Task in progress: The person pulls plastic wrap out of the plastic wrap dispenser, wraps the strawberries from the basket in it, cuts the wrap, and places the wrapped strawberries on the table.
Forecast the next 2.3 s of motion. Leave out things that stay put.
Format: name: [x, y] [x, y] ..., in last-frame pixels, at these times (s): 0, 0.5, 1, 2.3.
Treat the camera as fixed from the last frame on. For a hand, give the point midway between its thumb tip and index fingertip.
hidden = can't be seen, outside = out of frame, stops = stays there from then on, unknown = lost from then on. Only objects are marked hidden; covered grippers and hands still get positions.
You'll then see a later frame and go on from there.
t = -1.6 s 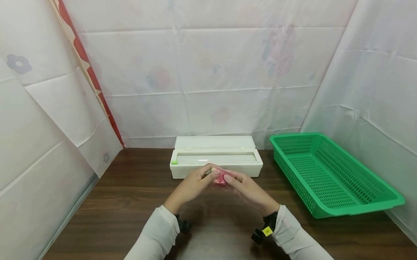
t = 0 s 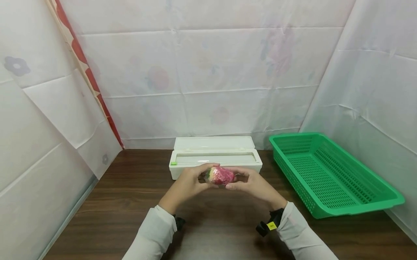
plastic-wrapped strawberry: [220, 176] [221, 178] [220, 179] [220, 196]
left hand: [213, 177] [212, 180] [211, 180] [207, 197]
right hand: [219, 178] [220, 182] [219, 182] [216, 199]

